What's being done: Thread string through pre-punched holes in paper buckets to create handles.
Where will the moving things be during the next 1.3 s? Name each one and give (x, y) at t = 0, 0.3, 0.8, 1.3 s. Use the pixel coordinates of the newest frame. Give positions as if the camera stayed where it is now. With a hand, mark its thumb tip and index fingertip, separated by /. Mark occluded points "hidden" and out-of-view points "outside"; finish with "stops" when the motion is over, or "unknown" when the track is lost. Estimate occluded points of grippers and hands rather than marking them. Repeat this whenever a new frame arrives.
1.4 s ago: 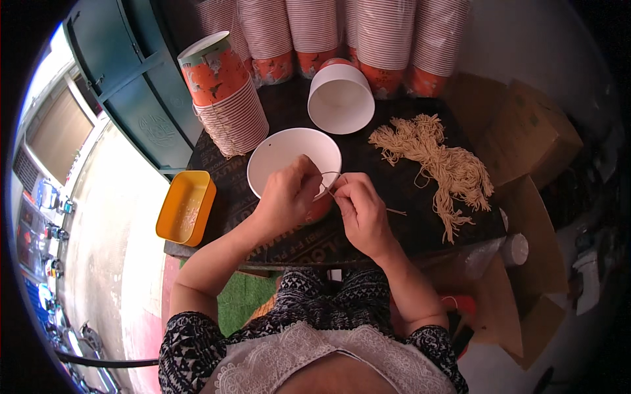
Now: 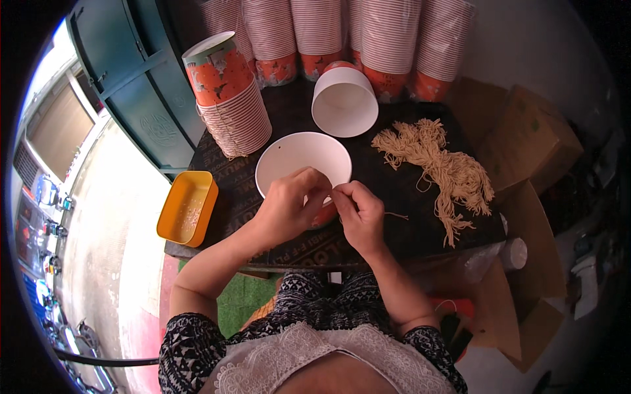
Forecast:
piece of tan string: (332, 192) (330, 194) (336, 201) (345, 204)
right hand: (333, 192)/(334, 192) (331, 197)/(332, 195) (339, 192)/(331, 196) (358, 207)/(365, 205)

